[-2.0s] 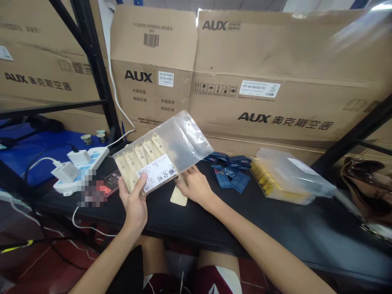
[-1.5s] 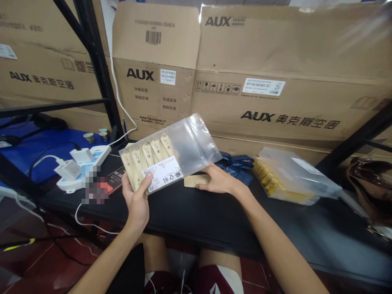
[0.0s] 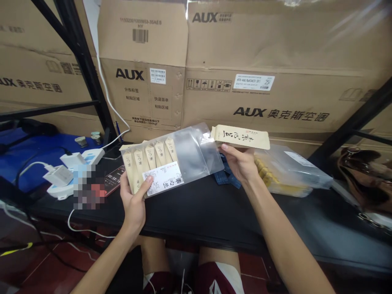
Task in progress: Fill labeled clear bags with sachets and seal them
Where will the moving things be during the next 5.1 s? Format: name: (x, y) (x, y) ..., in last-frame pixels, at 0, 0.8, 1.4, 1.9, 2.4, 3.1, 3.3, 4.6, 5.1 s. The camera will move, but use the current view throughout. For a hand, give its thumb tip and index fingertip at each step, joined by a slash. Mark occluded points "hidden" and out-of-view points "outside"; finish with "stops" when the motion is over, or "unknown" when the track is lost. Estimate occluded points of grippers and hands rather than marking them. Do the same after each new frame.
clear labeled bag of cream sachets: (171, 161) (188, 175) (184, 170) (149, 148) (156, 153) (178, 167) (177, 166) (152, 151) (167, 157)
bunch of cream sachets: (241, 137) (201, 175) (190, 169) hidden hidden (189, 166) (187, 165) (151, 149) (164, 154)
bunch of cream sachets: hidden hidden hidden hidden hidden (234, 133) (233, 135) (156, 144) (172, 151)
left hand: (151, 174)/(136, 165) (164, 180)/(154, 168) (161, 178)/(151, 166) (130, 170)/(136, 166) (144, 175)/(138, 163) (152, 172)/(155, 166) (151, 172)/(155, 166) (129, 169)/(136, 161) (137, 170)/(140, 163)
right hand: (218, 145)/(223, 131) (195, 192)/(202, 184) (194, 161)/(203, 172) (176, 176)/(170, 170) unknown

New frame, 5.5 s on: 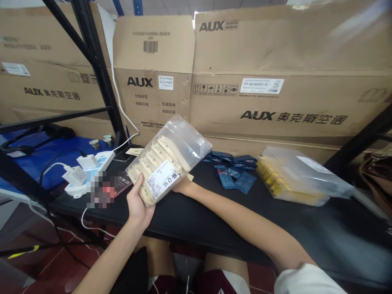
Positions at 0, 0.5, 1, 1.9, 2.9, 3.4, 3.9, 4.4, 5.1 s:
clear labeled bag of cream sachets: (168, 159) (170, 162) (172, 164) (177, 167) (180, 170) (157, 157) (170, 162) (171, 166) (177, 168)
bunch of cream sachets: (168, 156) (172, 160) (175, 161) (177, 165) (182, 166) (159, 154) (169, 160) (171, 163) (178, 165)
bunch of cream sachets: (175, 152) (179, 155) (182, 157) (185, 161) (191, 164) (163, 148) (177, 156) (180, 160) (187, 163)
bunch of cream sachets: hidden (200, 177) (207, 178) (231, 137) (201, 163) (168, 142) (186, 153) (188, 157) (196, 163)
bunch of cream sachets: hidden hidden hidden hidden hidden (195, 171) (195, 193) (200, 191) (231, 146)
left hand: (143, 173)/(147, 164) (145, 173)/(147, 164) (147, 173)/(149, 164) (150, 174)/(153, 166) (153, 173)/(157, 168) (137, 172)/(141, 163) (144, 173)/(145, 164) (146, 174)/(147, 165) (150, 175)/(152, 167)

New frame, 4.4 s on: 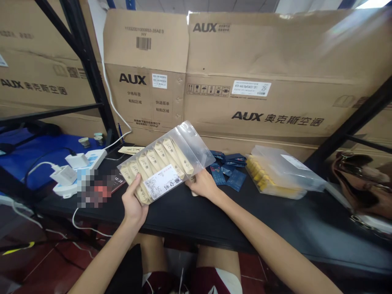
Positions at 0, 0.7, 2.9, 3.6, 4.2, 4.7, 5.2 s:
clear labeled bag of cream sachets: (165, 163) (171, 165) (143, 153) (164, 154) (162, 159) (170, 161) (185, 171)
bunch of cream sachets: (183, 155) (190, 160) hidden hidden hidden hidden hidden
bunch of cream sachets: (194, 187) (223, 144) (148, 137) (172, 147) (177, 148) (187, 153) hidden
bunch of cream sachets: (130, 150) (130, 150) (130, 150) (130, 150) (218, 114) (196, 148) (195, 148)
left hand: (140, 171)/(141, 163) (145, 172)/(146, 164) (120, 172)/(124, 163) (129, 173)/(132, 165) (132, 173)/(133, 164) (137, 174)/(139, 165) (163, 175)/(152, 153)
right hand: (187, 179)/(187, 169) (225, 152)/(232, 131) (162, 140)/(164, 142) unknown

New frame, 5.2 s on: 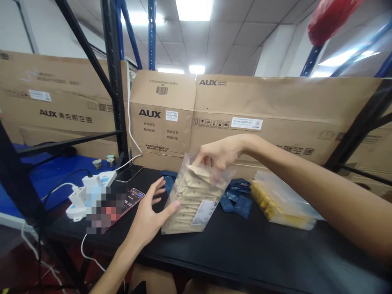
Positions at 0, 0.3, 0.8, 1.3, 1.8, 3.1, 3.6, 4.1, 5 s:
clear labeled bag of cream sachets: (196, 196) (189, 199) (191, 199) (189, 198) (193, 197) (191, 196) (193, 203) (195, 204) (192, 198)
bunch of cream sachets: (205, 175) (188, 174) (189, 175) (191, 177) (190, 176) (190, 177) hidden hidden hidden
left hand: (175, 199)/(164, 178) (180, 186)/(175, 165) (180, 189)/(186, 182) (173, 180)/(177, 183) (180, 172)/(173, 159) (178, 172)/(176, 163) (206, 172)/(204, 175) (206, 168)/(201, 174) (175, 170)/(176, 172)
right hand: (213, 199)/(200, 186) (183, 184)/(174, 175) (182, 185)/(168, 169) (210, 167)/(209, 171) (207, 173)/(210, 170) (204, 172)/(203, 169) (206, 176)/(207, 175) (208, 178)/(210, 178) (197, 167)/(196, 163)

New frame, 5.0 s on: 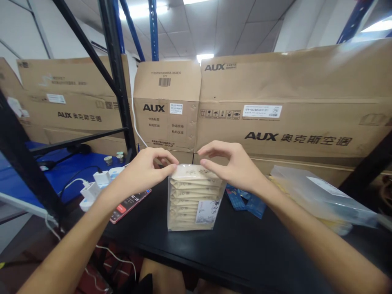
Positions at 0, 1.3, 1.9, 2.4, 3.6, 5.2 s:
clear labeled bag of cream sachets: (195, 197) (194, 201) (192, 202) (217, 209) hidden (302, 196)
clear labeled bag for blue sachets: (322, 194) (322, 194) (322, 194) (322, 194) (297, 193) (187, 206)
left hand: (176, 167)/(178, 168) (184, 166)/(180, 173) (181, 167)/(179, 165) (191, 166)/(195, 174) (278, 210)/(286, 203) (190, 221)/(196, 213)
right hand: (200, 163)/(199, 159) (189, 167)/(191, 171) (180, 185)/(180, 174) (228, 216)/(213, 180) unknown

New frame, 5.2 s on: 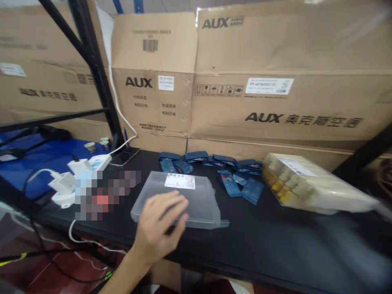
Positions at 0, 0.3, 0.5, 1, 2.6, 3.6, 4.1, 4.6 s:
clear labeled bag for blue sachets: (179, 198) (186, 200) (189, 208) (158, 161) (177, 181) (192, 201) (182, 203) (191, 203)
bunch of dark blue sachets: (230, 183) (230, 183) (230, 183) (230, 183) (222, 178) (197, 206) (165, 199) hidden
left hand: (184, 213)/(191, 204) (157, 188)/(151, 187) (162, 190)/(159, 190) (128, 178)/(130, 179) (146, 181)/(143, 178) (156, 188)/(150, 176) (149, 184)/(153, 178) (152, 184)/(157, 182)

